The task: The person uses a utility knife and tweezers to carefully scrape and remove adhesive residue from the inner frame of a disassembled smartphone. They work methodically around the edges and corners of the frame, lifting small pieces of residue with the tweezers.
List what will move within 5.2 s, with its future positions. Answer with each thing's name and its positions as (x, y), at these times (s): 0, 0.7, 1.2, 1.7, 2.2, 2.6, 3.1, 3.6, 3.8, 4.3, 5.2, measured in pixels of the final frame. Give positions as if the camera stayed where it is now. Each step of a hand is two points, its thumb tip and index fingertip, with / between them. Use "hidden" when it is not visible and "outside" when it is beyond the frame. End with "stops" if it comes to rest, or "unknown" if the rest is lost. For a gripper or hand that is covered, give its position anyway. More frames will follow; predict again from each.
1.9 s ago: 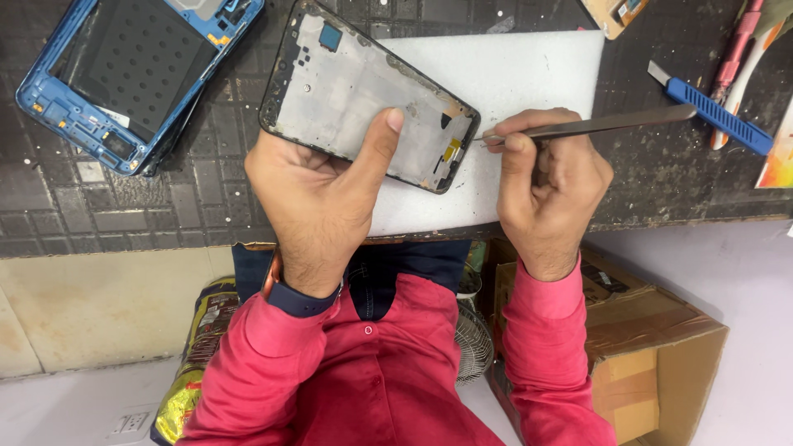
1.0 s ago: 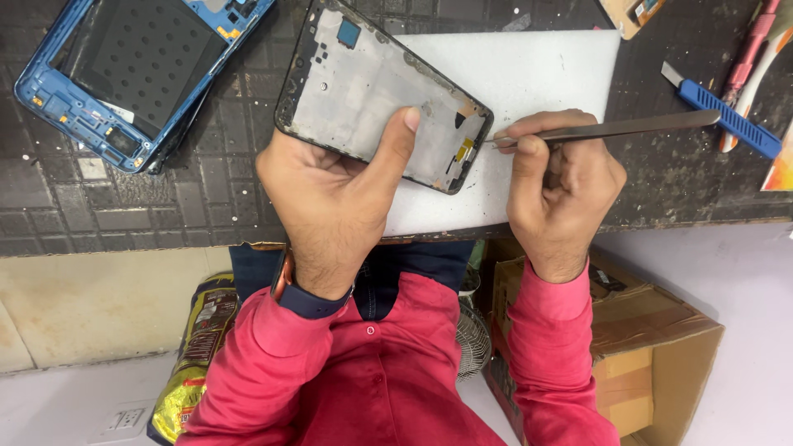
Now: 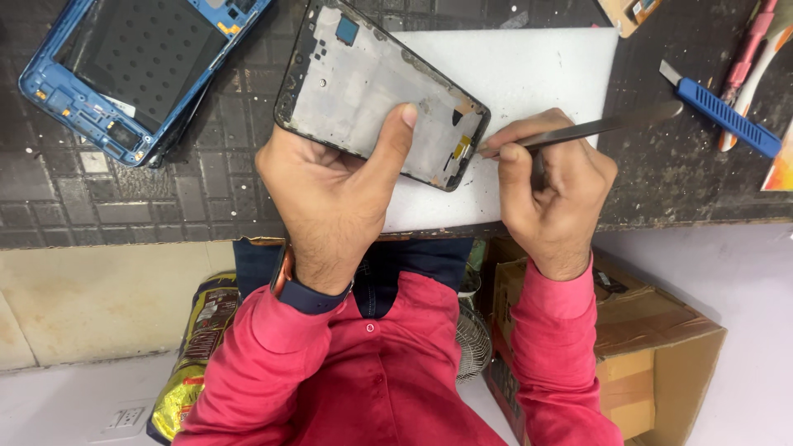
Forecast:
black and grey phone frame: (377, 92) (375, 89) (354, 110) (350, 108) (368, 93) (364, 90) (364, 90) (361, 91) (361, 92) (363, 92) (369, 89)
metal tweezers: (580, 130) (585, 127) (651, 116) (642, 124) (602, 135) (589, 131) (584, 135) (559, 137) (577, 133) (572, 139) (565, 143)
left hand: (407, 113)/(382, 95) (407, 114)/(382, 95) (356, 126)/(316, 89) (343, 109)/(310, 77) (399, 111)/(366, 85) (394, 110)/(356, 80) (393, 110)/(362, 84) (390, 111)/(355, 86) (390, 111)/(356, 87) (393, 110)/(358, 88) (399, 107)/(368, 85)
right hand: (506, 129)/(503, 143) (517, 123)/(516, 136) (558, 120)/(553, 121) (554, 128)/(553, 121) (520, 135)/(532, 129) (506, 133)/(518, 135) (502, 127)/(513, 130) (484, 140)/(490, 149) (495, 133)/(501, 137) (488, 136)/(496, 143) (480, 142)/(489, 146)

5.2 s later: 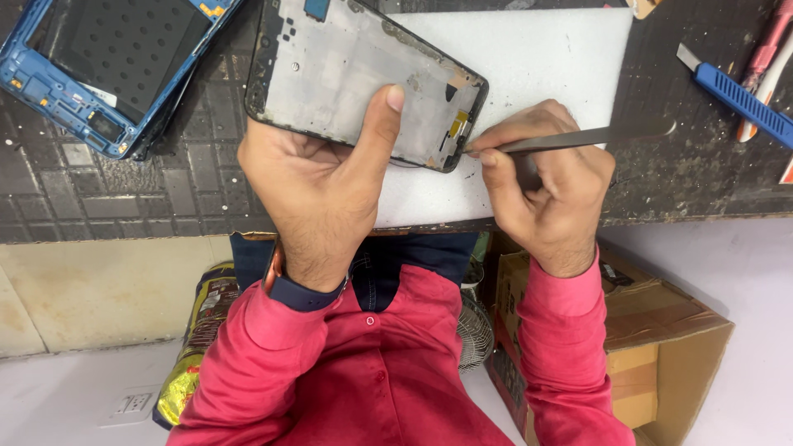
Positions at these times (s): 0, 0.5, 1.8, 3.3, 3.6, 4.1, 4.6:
metal tweezers: (570, 139) (563, 138) (610, 118) (638, 105) (537, 210) (518, 221) (508, 213)
left hand: (393, 99)/(361, 75) (392, 99)/(358, 75) (398, 95)/(363, 64) (391, 100)/(356, 77) (394, 97)/(361, 77) (401, 95)/(371, 82) (402, 96)/(377, 82)
right hand: (480, 137)/(489, 141) (478, 136)/(485, 145) (527, 96)/(525, 108) (540, 106)/(536, 103) (496, 148)/(515, 144) (483, 158)/(501, 164) (485, 149)/(497, 153)

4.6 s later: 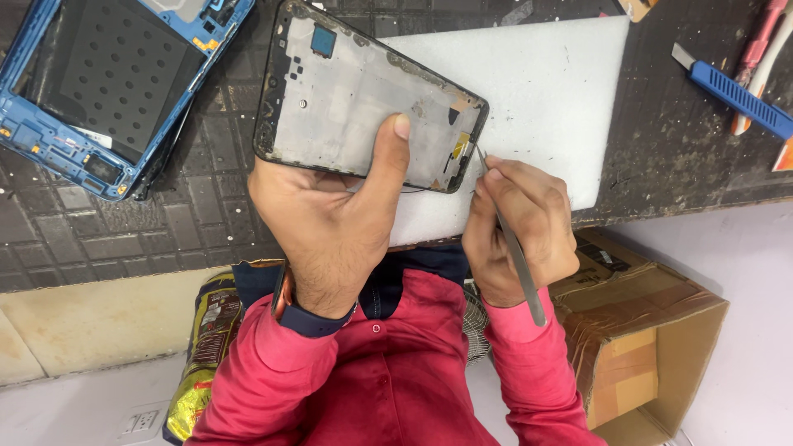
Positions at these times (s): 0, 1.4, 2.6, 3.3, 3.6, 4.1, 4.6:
black and grey phone frame: (367, 105) (373, 107) (437, 133) (444, 156) (439, 158) (460, 163) (435, 155)
metal tweezers: (512, 235) (531, 233) (642, 225) (661, 226) (662, 223) (653, 215) (655, 227)
left hand: (400, 126)/(373, 113) (403, 126)/(369, 105) (438, 159)/(414, 135) (445, 218)/(409, 155) (404, 241)/(359, 169) (466, 229)/(436, 130) (511, 209)/(538, 98)
right hand: (485, 170)/(498, 177) (489, 163)/(500, 162) (585, 186)/(590, 185) (642, 208)/(614, 184) (640, 203)/(608, 180) (624, 191)/(621, 182) (609, 197)/(620, 190)

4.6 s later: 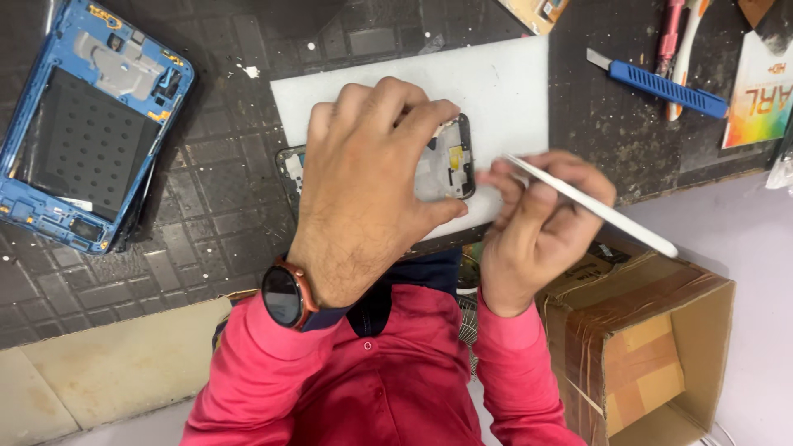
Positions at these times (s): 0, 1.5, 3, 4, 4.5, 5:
metal tweezers: (590, 204) (505, 259) (495, 258) (492, 256) (507, 267) (504, 267)
left hand: (457, 210)/(451, 109) (452, 198)/(445, 109) (451, 209)/(443, 115) (454, 211)/(452, 121) (451, 212)/(451, 129) (452, 211)/(452, 128)
right hand: (542, 184)/(555, 176) (480, 209)/(497, 219) (472, 204)/(485, 214) (478, 194)/(482, 201) (483, 217)/(495, 221) (476, 213)/(491, 222)

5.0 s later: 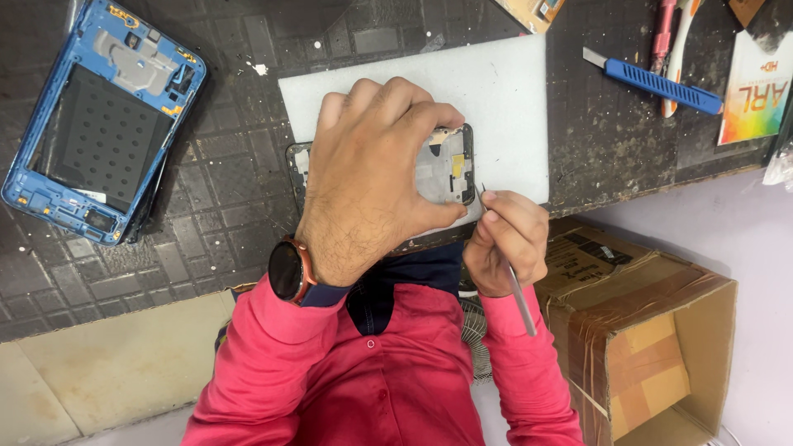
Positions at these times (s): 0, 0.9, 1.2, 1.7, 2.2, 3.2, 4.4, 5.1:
black and grey phone frame: (380, 175) (385, 176) (382, 176) (384, 176) (382, 176) (384, 209) (321, 202) (325, 210)
metal tweezers: (507, 261) (581, 120) (573, 127) (562, 143) (578, 153) (485, 200) (499, 178) (460, 251)
left hand: (455, 206)/(455, 123) (456, 211)/(459, 127) (455, 204)/(458, 124) (455, 202)/(456, 125) (455, 204)/(452, 122) (372, 258)/(355, 132) (410, 203)/(342, 141) (408, 204)/(338, 151)
right hand: (479, 209)/(494, 216) (513, 126)/(516, 130) (507, 124)/(511, 125) (496, 139)/(497, 149) (510, 138)/(511, 141) (465, 159)/(465, 152) (481, 158)/(494, 142) (438, 225)/(449, 219)

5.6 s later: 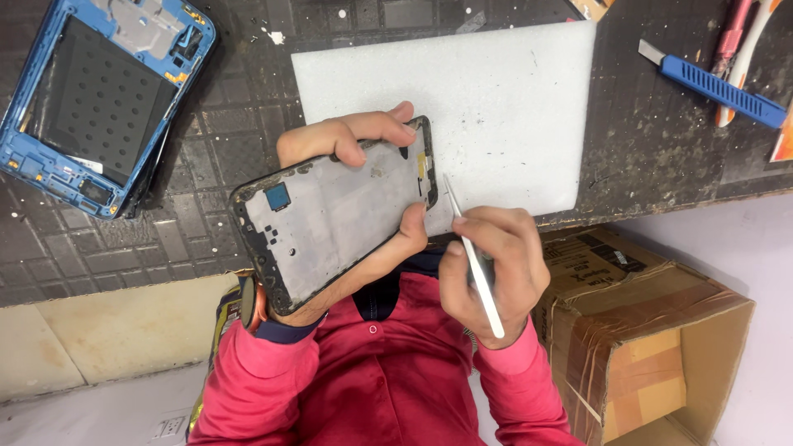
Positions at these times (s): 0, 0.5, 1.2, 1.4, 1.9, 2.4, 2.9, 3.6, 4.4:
metal tweezers: (473, 258) (478, 251) (485, 269) (486, 270) (476, 275) (486, 276) (489, 272) (540, 243) (525, 167)
left hand: (423, 212)/(353, 163) (420, 209)/(347, 149) (418, 212)/(323, 133) (417, 212)/(323, 136) (416, 217)/(335, 149) (410, 219)/(335, 156) (409, 219)/(339, 160) (407, 219)/(339, 169) (413, 218)/(331, 160)
right hand: (456, 236)/(470, 221) (449, 216)/(470, 212) (446, 221)/(469, 230) (445, 221)/(470, 233) (441, 217)/(456, 230) (445, 221)/(467, 234) (444, 217)/(466, 228) (463, 205)/(483, 200) (443, 154)/(456, 152)

